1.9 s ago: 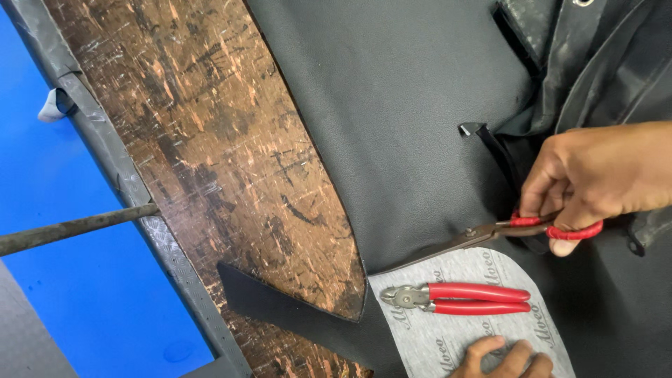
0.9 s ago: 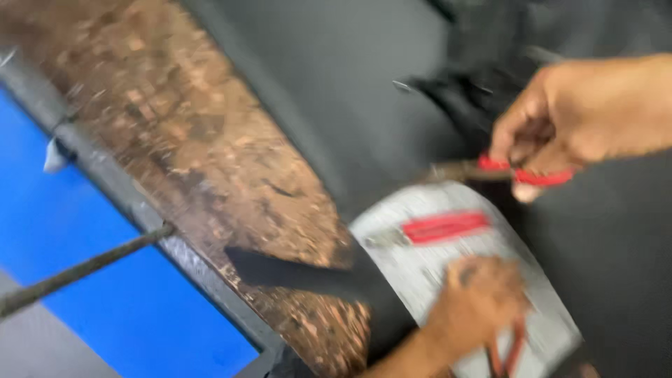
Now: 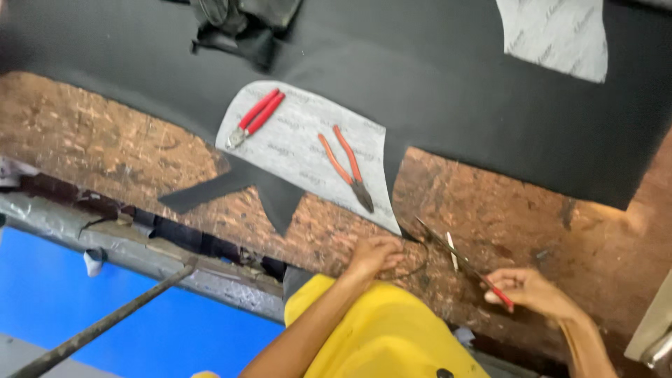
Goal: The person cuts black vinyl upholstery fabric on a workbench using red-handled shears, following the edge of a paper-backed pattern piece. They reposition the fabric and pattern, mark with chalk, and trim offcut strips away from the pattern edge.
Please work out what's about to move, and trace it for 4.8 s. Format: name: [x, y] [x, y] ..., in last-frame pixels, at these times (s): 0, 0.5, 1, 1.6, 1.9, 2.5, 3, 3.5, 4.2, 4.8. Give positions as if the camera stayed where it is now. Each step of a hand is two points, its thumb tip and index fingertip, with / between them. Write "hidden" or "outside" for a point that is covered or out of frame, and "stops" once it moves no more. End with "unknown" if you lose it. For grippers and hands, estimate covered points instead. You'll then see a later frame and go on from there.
red-handled shears: [470, 269] [471, 275] [469, 284] [459, 275] [453, 267] [447, 258] [449, 257] [450, 257] [446, 253] [441, 250]
thin black vinyl strip: [423, 255] [423, 255] [418, 255] [419, 265] stops
left hand: [394, 243]/[399, 245] [390, 250]/[405, 231] [401, 259]/[423, 236] [390, 243]/[395, 239] [389, 237]/[394, 236] [393, 232]/[396, 233] stops
right hand: [490, 296]/[488, 289] [483, 303]/[478, 297] [480, 317]/[473, 307] [477, 304]/[475, 301] [472, 296]/[469, 292] [470, 282]/[464, 278] [474, 278]/[468, 274] [477, 276]/[471, 273] [472, 274]/[467, 272] [466, 269]/[462, 267]

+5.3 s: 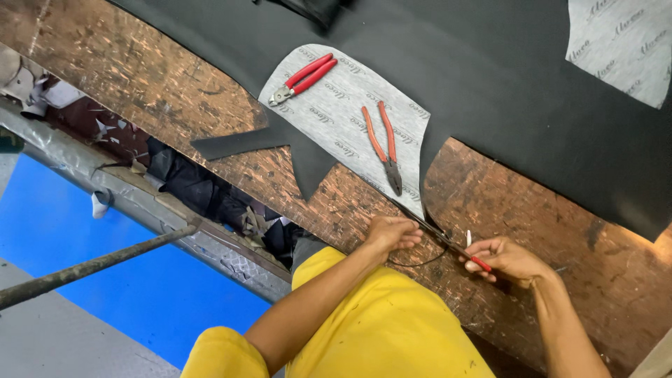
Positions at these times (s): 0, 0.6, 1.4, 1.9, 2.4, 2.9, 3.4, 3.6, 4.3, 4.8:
red-handled shears: [446, 240] [441, 234] [433, 225] [425, 219] [418, 213] [410, 209] [404, 203] [396, 197] [391, 192] [387, 191]
thin black vinyl strip: [428, 261] [430, 261] [433, 263] [433, 264] [425, 252] [418, 251] [415, 243] [412, 243] [408, 233] [400, 230]
left hand: [412, 225]/[415, 225] [413, 226]/[416, 227] [415, 228]/[418, 229] [414, 229]/[417, 232] [415, 232]/[417, 235] [414, 236]/[416, 238] [415, 236]/[417, 239] [415, 237]/[417, 240] [416, 242]/[417, 244] [402, 253]/[401, 253]
right hand: [468, 263]/[465, 262] [464, 257]/[460, 255] [457, 246]/[451, 244] [448, 240]/[444, 238] [440, 233]/[436, 231] [431, 228]/[428, 226] [424, 221]/[422, 218] [418, 216]/[416, 214] [409, 211]/[407, 208] [406, 207]/[403, 204]

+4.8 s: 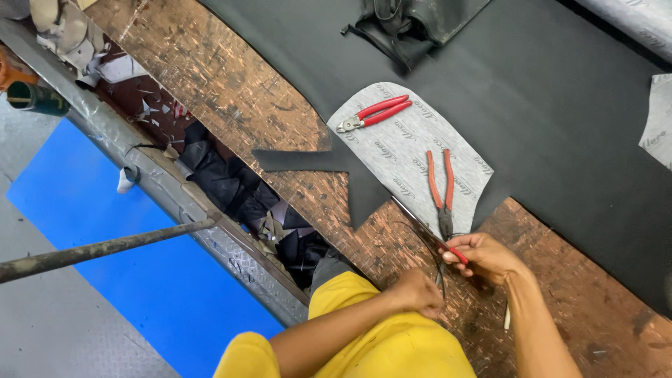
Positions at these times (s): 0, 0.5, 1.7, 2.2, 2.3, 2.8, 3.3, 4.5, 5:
red-handled shears: [430, 234] [430, 236] [414, 218] [408, 212] [408, 211] [400, 201] [392, 192] [381, 180] [381, 183]
left hand: [436, 299]/[434, 299] [385, 201]/[380, 194] [383, 204]/[382, 195] [382, 204]/[381, 196] [382, 205]/[381, 197] [380, 205]/[379, 198] [379, 208]/[378, 199] [378, 209]/[377, 201] [361, 225]/[363, 216]
right hand: [448, 255]/[444, 251] [447, 257]/[443, 254] [428, 236]/[427, 234] [421, 228]/[420, 226] [419, 227]/[419, 225] [411, 218]/[411, 215] [402, 209]/[403, 208] [390, 195]/[390, 193] [392, 201]/[392, 200]

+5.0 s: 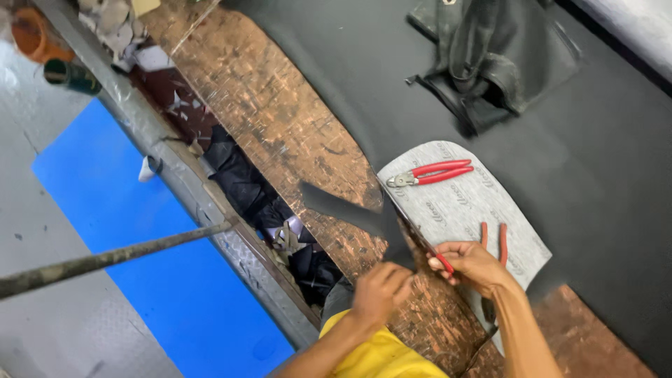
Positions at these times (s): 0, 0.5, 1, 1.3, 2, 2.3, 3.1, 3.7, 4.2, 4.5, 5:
red-handled shears: [422, 238] [519, 367] outside outside stops
grey-backed pattern piece with rounded end: [468, 224] [468, 224] [468, 224] [468, 224] [466, 238] [466, 238] [471, 233] [469, 230] [468, 229] [475, 220] [463, 227]
forked black vinyl offcut: [383, 226] [274, 302] hidden hidden hidden hidden hidden hidden hidden hidden hidden
white chalk stick: hidden [364, 234] [365, 232] [394, 265] [415, 260] [414, 247] [449, 209] [454, 213] [463, 222] [455, 215] [488, 278]
left hand: [401, 287]/[404, 278] [271, 304]/[268, 287] [378, 237]/[371, 233] [400, 266]/[401, 261] [433, 158]/[445, 142] [430, 155]/[439, 150] [431, 161]/[445, 154] [414, 187]/[426, 174] [416, 204]/[430, 183] [447, 171]/[460, 150] [461, 188]/[476, 170]
right hand: [434, 263]/[433, 260] [518, 371]/[517, 356] outside outside [417, 249]/[422, 244] [420, 232]/[425, 228] [461, 189]/[473, 178] [465, 190]/[472, 172] [467, 193]/[473, 177] [464, 188]/[471, 173] [501, 241]/[514, 234]

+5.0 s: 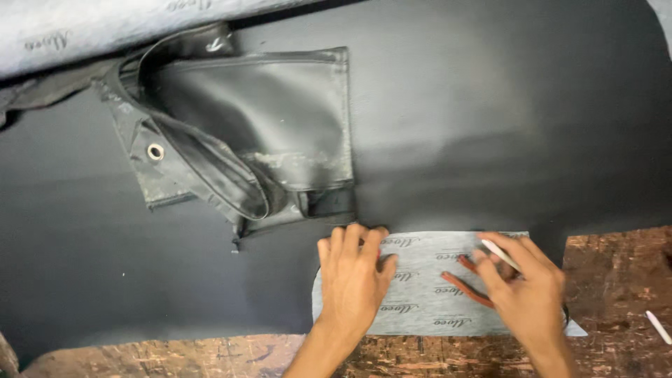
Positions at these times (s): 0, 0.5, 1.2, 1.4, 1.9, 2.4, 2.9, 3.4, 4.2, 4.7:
red-handled pliers: [378, 252] [378, 252] [378, 252] [378, 252] [378, 252] [372, 275] [369, 284] stops
white chalk stick: [500, 254] [531, 274] [498, 290] [526, 280] [419, 332] [413, 328] [415, 320] [425, 307] [440, 285] [444, 300]
left hand: [393, 260]/[384, 232] [415, 265]/[416, 238] [416, 296]/[424, 265] [391, 292]/[392, 268] [353, 324]/[330, 295] [352, 305]/[351, 276] [337, 334]/[343, 316] [342, 328]/[344, 312] [336, 289]/[335, 279] [368, 324]/[377, 303]
right hand: [478, 253]/[480, 233] [507, 268]/[511, 252] [494, 286]/[493, 269] [508, 282]/[516, 259] [414, 340]/[410, 313] [403, 330]/[402, 304] [404, 330]/[403, 299] [377, 331]/[378, 309] [421, 306]/[424, 279] [429, 311]/[431, 292]

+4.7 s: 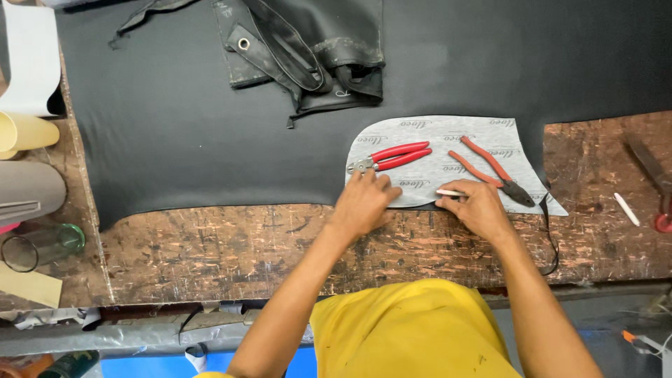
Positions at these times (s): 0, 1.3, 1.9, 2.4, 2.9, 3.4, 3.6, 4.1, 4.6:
red-handled pliers: [391, 159] [391, 159] [391, 159] [391, 159] [405, 153] [369, 139] [315, 130] [310, 142] [310, 142]
orange-handled pliers: [492, 172] [492, 172] [492, 172] [492, 172] [487, 166] [494, 160] [581, 148] [621, 174] [626, 157]
grey-backed pattern piece with rounded end: [446, 163] [446, 164] [447, 164] [445, 164] [444, 164] [444, 164] [444, 164] [458, 161] [508, 190]
white chalk stick: [450, 193] [407, 205] [408, 203] [409, 202] [509, 168] [511, 164] [592, 167] [638, 188] [627, 157]
left hand: [387, 211]/[395, 191] [393, 194]/[395, 193] [391, 193]/[394, 192] [392, 193]/[394, 193] [392, 173]/[393, 157] [358, 159]/[350, 136] [313, 147]/[298, 125] [373, 136]/[363, 120] [401, 209]/[417, 196]
right hand: [438, 203]/[439, 189] [407, 206]/[408, 199] [408, 207]/[407, 200] [408, 204]/[407, 198] [491, 173]/[501, 165] [490, 176]/[499, 162] [570, 172]/[573, 166] [609, 188]/[638, 181] [601, 158]/[613, 152]

